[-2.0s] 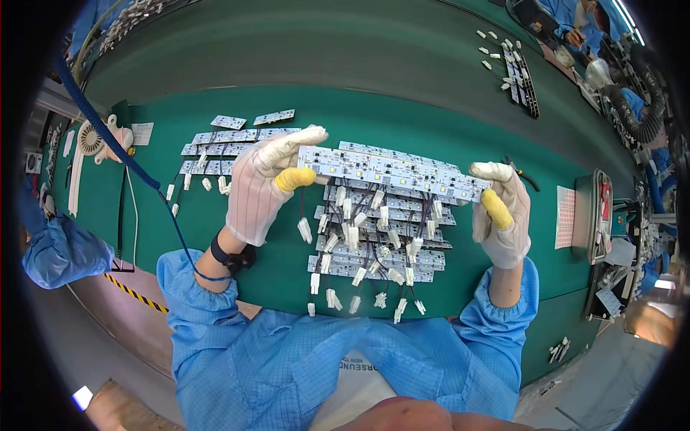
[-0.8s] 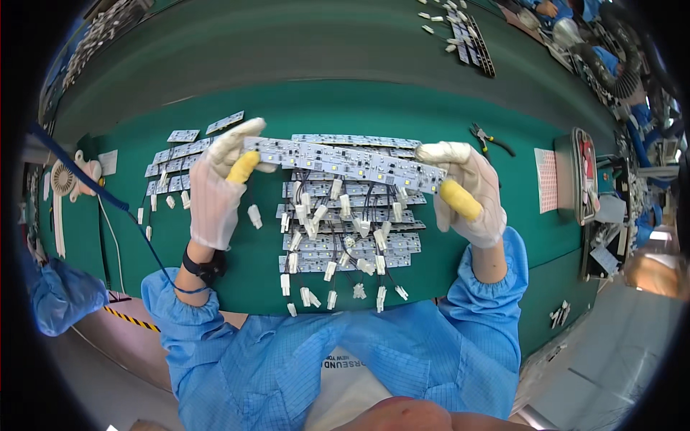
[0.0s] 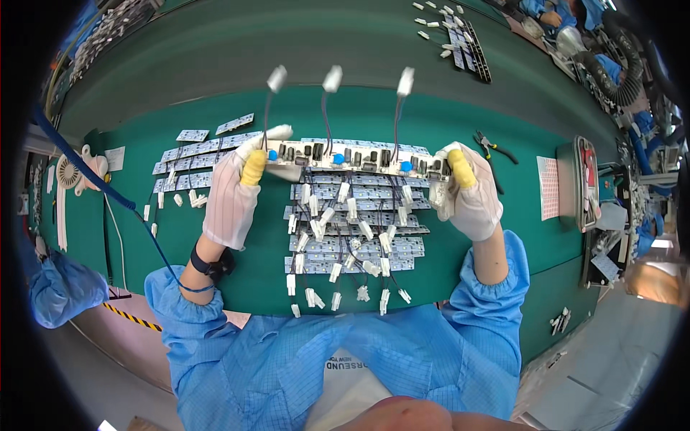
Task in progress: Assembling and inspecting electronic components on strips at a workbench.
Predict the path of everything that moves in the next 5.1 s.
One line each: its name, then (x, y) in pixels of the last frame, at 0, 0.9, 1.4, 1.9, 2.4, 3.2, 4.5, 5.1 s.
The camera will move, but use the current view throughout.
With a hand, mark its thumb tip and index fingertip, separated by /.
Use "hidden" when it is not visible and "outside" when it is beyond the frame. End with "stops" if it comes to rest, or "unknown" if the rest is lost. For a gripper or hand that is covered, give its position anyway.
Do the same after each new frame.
long LED circuit strip with three wired connectors: (356, 158) (218, 119) stops
long LED circuit strip with three wired connectors: (367, 144) (367, 144) (384, 197) (360, 170) (364, 175) (363, 170) (358, 170) (357, 161)
left hand: (261, 161)/(269, 142) (180, 122)/(173, 104) (254, 208)/(298, 132) (303, 201)/(295, 155) (299, 210)/(294, 161) (268, 175)/(269, 134) (281, 192)/(279, 146) (264, 186)/(274, 145)
right hand: (454, 154)/(439, 169) (429, 155)/(430, 129) (481, 178)/(475, 147) (452, 157)/(445, 147) (468, 164)/(457, 147) (470, 190)/(448, 153) (459, 174)/(450, 149) (454, 155)/(436, 142)

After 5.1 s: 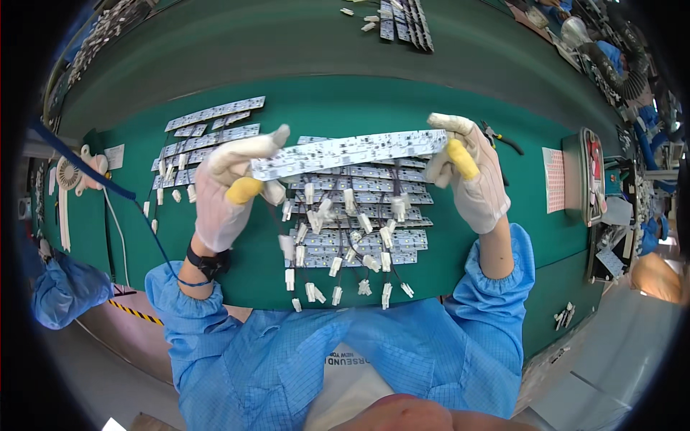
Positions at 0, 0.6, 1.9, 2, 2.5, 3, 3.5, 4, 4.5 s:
bunch of wired LED circuit strips: (194, 151) (194, 151) (194, 79) (206, 37) (159, 56) stops
bunch of wired LED circuit strips: (404, 22) (404, 22) (404, 22) (404, 22) (358, 7) (362, 16) (372, 110) stops
small LED circuit board with one connector: hidden hidden hidden hidden hidden hidden (296, 62) (291, 64) (417, 162)
left hand: (255, 178)/(267, 136) (258, 143)/(272, 139) (188, 116)/(174, 85) (201, 63)/(183, 51) (230, 143)/(221, 113) (231, 142)/(226, 126) (274, 148)/(279, 124) (283, 68)/(282, 59) (338, 185)/(316, 127)
right hand: (453, 143)/(436, 130) (436, 172)/(440, 151) (436, 172)/(422, 130) (435, 159)/(420, 123) (355, 25)/outside (404, 42)/(393, 20) (436, 136)/(420, 88) (405, 133)/(399, 114) (413, 182)/(376, 132)

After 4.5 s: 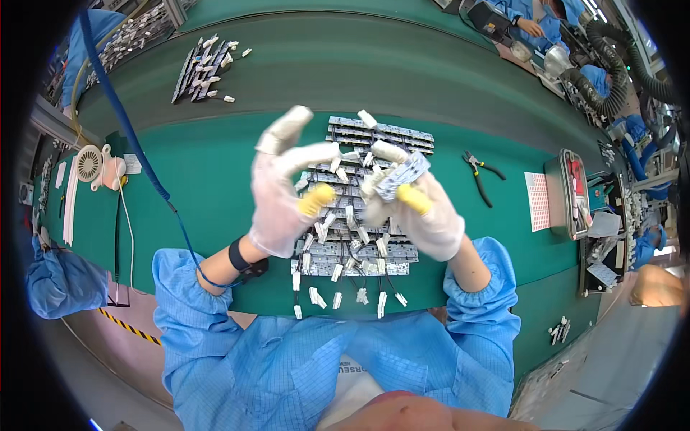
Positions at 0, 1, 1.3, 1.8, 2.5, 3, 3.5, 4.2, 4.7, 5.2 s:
small LED circuit board with one connector: (402, 176) (354, 206) (353, 211) (356, 207) (355, 206) (214, 50) stops
long LED circuit strip with three wired connectors: (383, 127) (383, 127) (383, 127) (383, 127) (383, 127) (383, 127) (390, 113) (333, 171) (337, 173) (342, 177)
left hand: (340, 193)/(324, 150) (338, 234)/(340, 195) (336, 235)/(337, 195) (338, 231)/(336, 189) (324, 206)/(330, 201) (253, 133)/(247, 116) (261, 151)/(295, 145) (293, 204)/(296, 158) (281, 204)/(285, 163) (274, 189)/(275, 152)
right hand: (400, 192)/(371, 157) (380, 220)/(378, 181) (382, 225)/(375, 193) (382, 221)/(378, 181) (389, 211)/(377, 197) (466, 151)/(455, 122) (458, 150)/(452, 141) (436, 159)/(427, 145) (437, 167)/(426, 153) (432, 180)/(423, 159)

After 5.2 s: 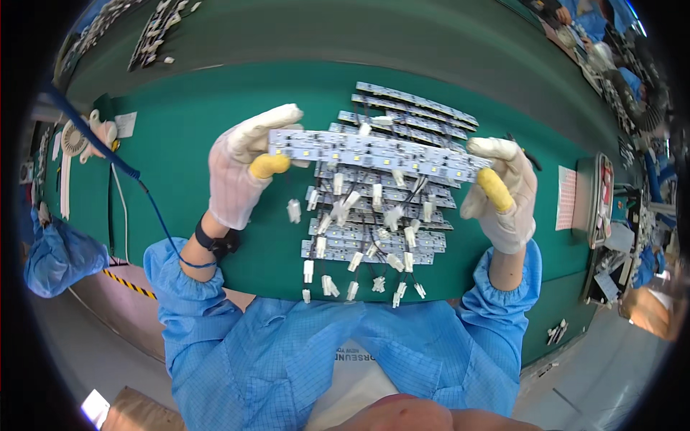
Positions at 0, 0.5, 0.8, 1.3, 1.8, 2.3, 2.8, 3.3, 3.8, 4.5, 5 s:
long LED circuit strip with three wired connectors: (379, 152) (375, 149) (375, 151) (376, 154) (372, 145) (371, 138) (382, 150) (374, 140) (235, 111) stops
long LED circuit strip with three wired connectors: (418, 101) (418, 101) (418, 101) (418, 101) (418, 101) (418, 101) (418, 101) (418, 101) (418, 101) (380, 155) (397, 151)
left hand: (290, 164)/(292, 110) (281, 137)/(285, 100) (281, 150)/(276, 100) (294, 190)/(297, 123) (293, 155)/(292, 106) (286, 152)/(287, 100) (287, 138)/(292, 119) (256, 134)/(312, 100) (189, 104)/(183, 81) (321, 175)/(322, 139) (308, 179)/(305, 127)
right hand: (492, 176)/(476, 142) (486, 186)/(470, 143) (477, 180)/(469, 145) (485, 157)/(471, 130) (479, 160)/(467, 135) (469, 149)/(457, 129) (480, 172)/(464, 161) (460, 171)/(456, 139) (474, 119)/(470, 109) (452, 160)/(453, 132) (488, 166)/(475, 131)

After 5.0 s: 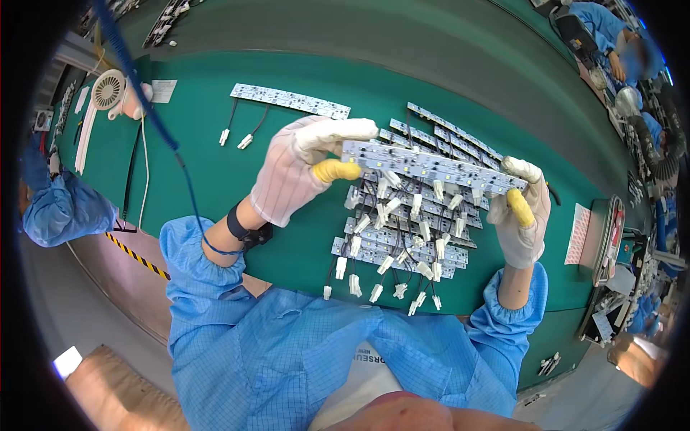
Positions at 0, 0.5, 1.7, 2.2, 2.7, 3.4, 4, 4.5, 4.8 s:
long LED circuit strip with three wired connectors: (437, 167) (428, 170) (422, 161) (425, 160) (429, 158) (417, 146) (293, 95) (281, 94) (281, 94)
long LED circuit strip with three wired connectors: (457, 130) (457, 130) (457, 130) (457, 130) (457, 130) (457, 130) (457, 130) (433, 148) (442, 159)
left hand: (360, 179)/(360, 129) (348, 162)/(347, 114) (345, 149)/(353, 109) (345, 128)/(350, 100) (343, 138)/(352, 134) (340, 128)/(349, 93) (257, 70)/(251, 53) (376, 145)/(400, 123) (365, 158)/(386, 148)
right hand: (522, 194)/(513, 160) (508, 207)/(502, 173) (509, 202)/(499, 170) (510, 216)/(495, 174) (520, 182)/(497, 176) (487, 185)/(497, 158) (497, 158)/(496, 137) (478, 195)/(484, 178) (485, 181)/(495, 156)

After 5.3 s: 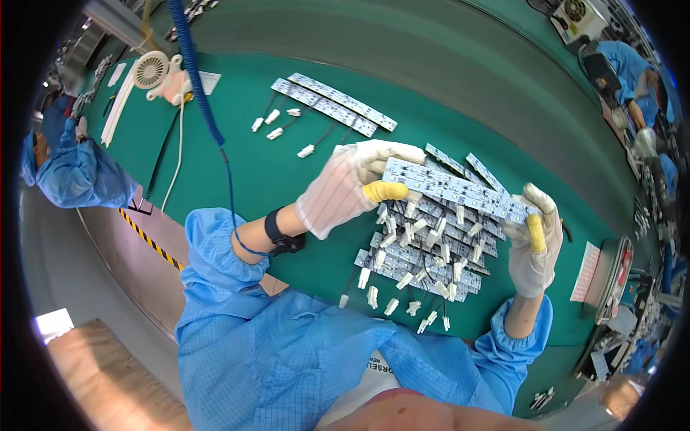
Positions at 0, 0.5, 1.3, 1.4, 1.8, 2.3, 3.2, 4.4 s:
long LED circuit strip with three wired connectors: (461, 191) (462, 199) (449, 192) (448, 190) (444, 187) (453, 186) (455, 189) (444, 180)
left hand: (408, 194)/(418, 155) (404, 219)/(406, 163) (386, 164)/(387, 121) (386, 162)/(384, 121) (388, 179)/(386, 130) (396, 175)/(397, 131) (396, 198)/(409, 148) (374, 168)/(395, 144)
right hand: (538, 219)/(531, 188) (543, 229)/(532, 198) (539, 244)/(524, 208) (538, 247)/(521, 207) (529, 224)/(523, 195) (539, 230)/(526, 200) (532, 218)/(524, 199) (529, 210)/(513, 188)

